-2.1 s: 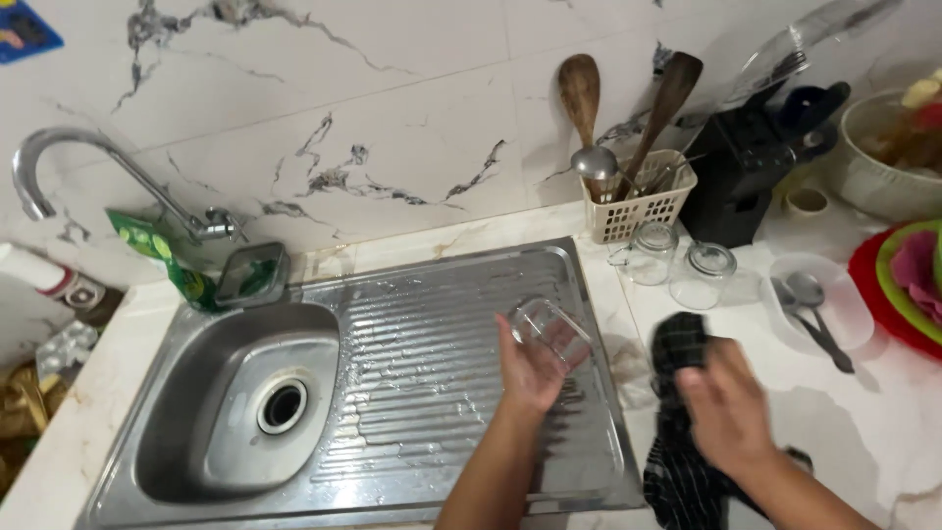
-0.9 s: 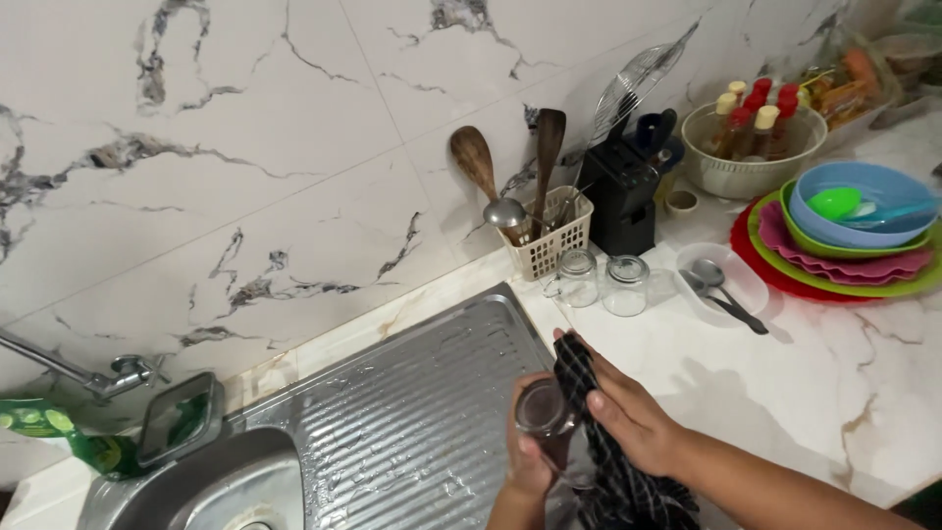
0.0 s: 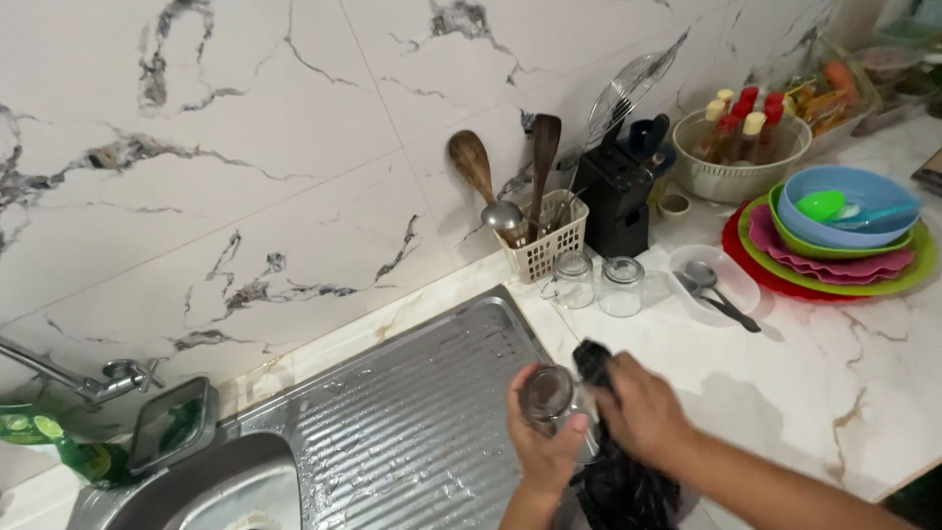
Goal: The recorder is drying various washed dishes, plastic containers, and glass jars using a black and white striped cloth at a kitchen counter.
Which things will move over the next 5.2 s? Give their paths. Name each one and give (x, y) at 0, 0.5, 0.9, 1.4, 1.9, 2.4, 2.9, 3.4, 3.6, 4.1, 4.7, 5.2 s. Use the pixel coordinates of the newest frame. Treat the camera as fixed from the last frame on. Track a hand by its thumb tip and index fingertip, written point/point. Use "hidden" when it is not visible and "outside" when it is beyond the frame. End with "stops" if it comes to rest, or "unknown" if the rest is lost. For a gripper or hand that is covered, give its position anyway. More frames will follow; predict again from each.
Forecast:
clear glass mug: (556, 409) (563, 414) (546, 409) (552, 385) (551, 385) (559, 389) (579, 433) (584, 434) (582, 429) (551, 389) (543, 389) (543, 398)
black and white striped cloth: (618, 456) (624, 457) (614, 455) (602, 470) (601, 475) (600, 473) (628, 461) (636, 461) (619, 473) (599, 484) (600, 482) (597, 475)
left hand: (576, 414)/(531, 367) (592, 434)/(552, 375) (511, 407)/(538, 359) (563, 430)/(534, 346) (572, 437)/(531, 351) (549, 424)/(532, 348) (554, 440)/(564, 370) (550, 411)/(573, 362) (543, 404)/(550, 356) (515, 393)/(520, 347) (535, 394)/(519, 353) (539, 403)/(529, 359)
right hand: (592, 386)/(600, 366) (600, 366)/(597, 372) (609, 384)/(571, 372) (582, 422)/(566, 391) (577, 411)/(563, 373) (561, 428)/(559, 398) (601, 380)/(570, 349) (596, 377)/(590, 364) (589, 398)/(594, 377) (556, 446)/(550, 397) (548, 415)/(543, 368) (555, 402)/(543, 351)

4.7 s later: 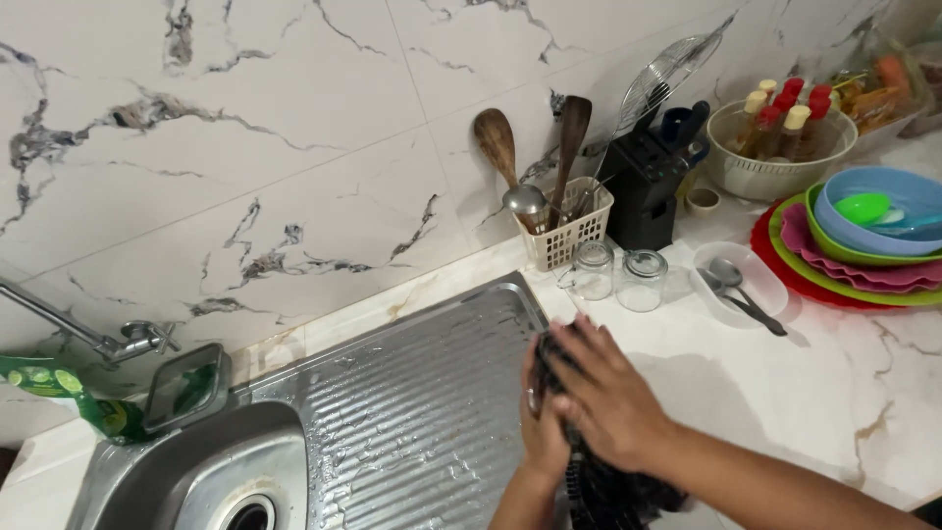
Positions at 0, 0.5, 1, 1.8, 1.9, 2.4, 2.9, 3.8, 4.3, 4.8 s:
clear glass mug: (553, 375) (553, 384) (543, 384) (547, 374) (551, 378) (561, 385) (574, 400) (578, 359) (557, 409) (568, 421)
black and white striped cloth: (606, 471) (604, 464) (605, 462) (603, 465) (605, 450) (606, 434) (618, 448) (615, 458) (610, 464) (625, 468)
left hand: (545, 379)/(530, 338) (549, 389)/(540, 344) (528, 384)/(529, 339) (520, 390)/(525, 337) (527, 397)/(530, 338) (516, 397)/(536, 343) (513, 415)/(534, 362) (558, 405)/(527, 340) (560, 428)/(554, 340) (557, 459)/(560, 350)
right hand: (558, 401)/(554, 354) (566, 389)/(556, 337) (556, 386)/(545, 340) (555, 384)/(544, 343) (564, 353)/(557, 313) (584, 336)/(572, 289) (609, 345)/(574, 304) (568, 401)/(601, 310) (585, 376)/(567, 307) (592, 363)/(557, 323)

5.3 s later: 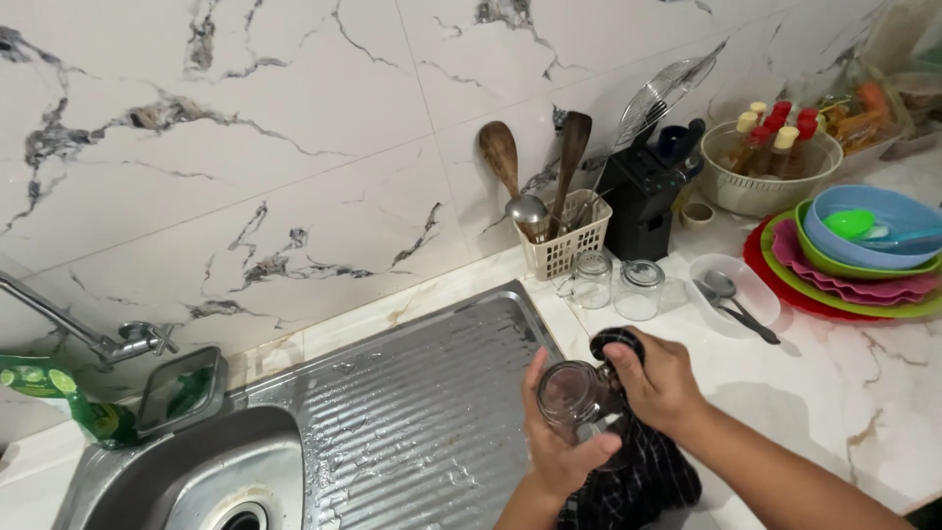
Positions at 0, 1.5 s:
clear glass mug: (578, 403) (540, 382)
black and white striped cloth: (639, 459) (621, 449)
left hand: (604, 445)/(542, 350) (524, 395)/(511, 352)
right hand: (610, 346)/(606, 343) (589, 431)/(564, 405)

